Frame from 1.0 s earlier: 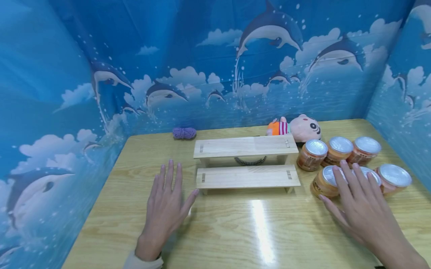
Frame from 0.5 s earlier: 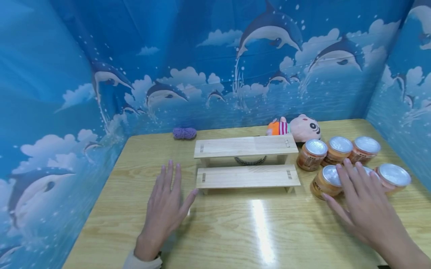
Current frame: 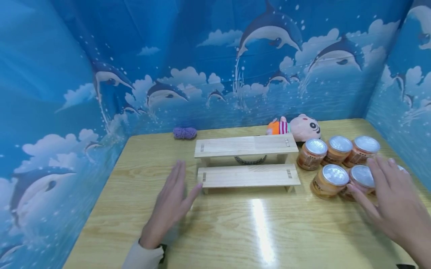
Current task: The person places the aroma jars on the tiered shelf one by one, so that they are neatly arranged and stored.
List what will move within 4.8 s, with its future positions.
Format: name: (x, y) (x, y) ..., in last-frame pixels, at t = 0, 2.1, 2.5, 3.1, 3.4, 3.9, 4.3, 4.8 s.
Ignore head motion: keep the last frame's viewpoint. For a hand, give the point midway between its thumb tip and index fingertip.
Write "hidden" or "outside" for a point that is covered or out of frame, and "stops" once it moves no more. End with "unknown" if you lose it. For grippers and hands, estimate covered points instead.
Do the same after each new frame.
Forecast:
orange aroma jar with silver lid: (401, 170) hidden hidden (291, 125) (253, 128) (223, 133) (216, 135) (216, 135)
left hand: (191, 173) (203, 169) stops

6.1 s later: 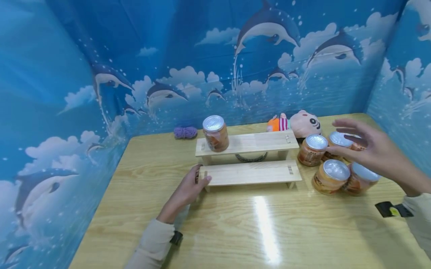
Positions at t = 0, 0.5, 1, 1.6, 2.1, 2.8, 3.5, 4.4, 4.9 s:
orange aroma jar with silver lid: (360, 179) (360, 179) (361, 177) (363, 176) (374, 161) (333, 133) (274, 129) (244, 130) (243, 130)
right hand: (330, 136) (357, 157) (359, 173) (362, 174) (374, 154) (332, 129) (272, 125) (241, 126) (240, 126)

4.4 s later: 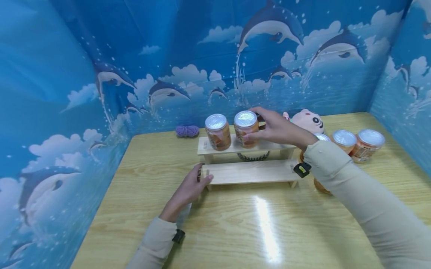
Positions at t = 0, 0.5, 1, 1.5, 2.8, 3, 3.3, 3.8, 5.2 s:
yellow-orange aroma jar with silver lid: (323, 186) (323, 186) (323, 186) (323, 186) (335, 176) (335, 176) (335, 176) (336, 171) (299, 132)
right hand: (244, 125) (243, 125) (259, 124) (288, 131) (335, 174) (335, 175) (335, 175) (335, 170) (297, 130)

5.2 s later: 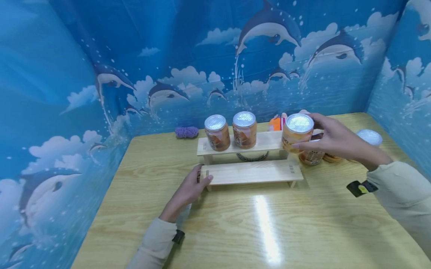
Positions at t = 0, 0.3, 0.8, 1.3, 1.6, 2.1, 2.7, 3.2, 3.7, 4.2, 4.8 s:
yellow-orange aroma jar with silver lid: (297, 132) (281, 130) (272, 128) stops
orange aroma jar with silver lid: (368, 138) (368, 138) (368, 138) (368, 138) (368, 138) (368, 138) (368, 138) (368, 138) (367, 145) (368, 150) (375, 157)
right hand: (296, 130) (279, 130) (269, 127) (270, 126) (279, 122) (325, 112) (371, 128) (368, 141) (363, 144) (367, 149) (374, 156)

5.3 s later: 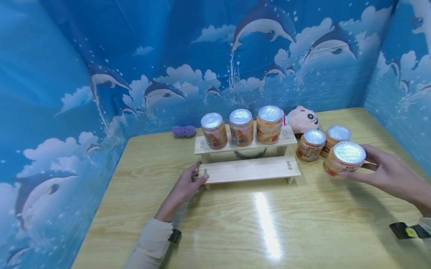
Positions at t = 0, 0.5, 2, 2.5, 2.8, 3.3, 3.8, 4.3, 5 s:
orange aroma jar with silver lid: (344, 159) (295, 162) (220, 166) stops
right hand: (344, 160) (294, 161) (219, 168) (219, 167) (224, 166) (251, 165) (287, 160) (328, 145) (340, 137)

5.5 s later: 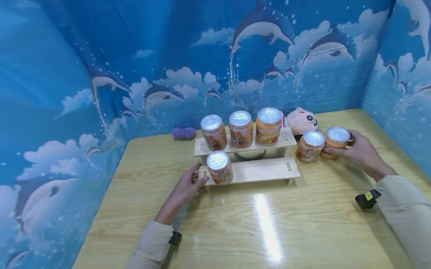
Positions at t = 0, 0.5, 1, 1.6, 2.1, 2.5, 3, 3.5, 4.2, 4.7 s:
yellow-orange aroma jar with silver lid: (335, 142) (338, 147) (342, 156) (336, 162) (312, 165) (284, 166) (260, 167) (248, 166) stops
right hand: (333, 139) (337, 144) (342, 152) (335, 159) (309, 162) (280, 164) (257, 164) (245, 165) (252, 167) (280, 168)

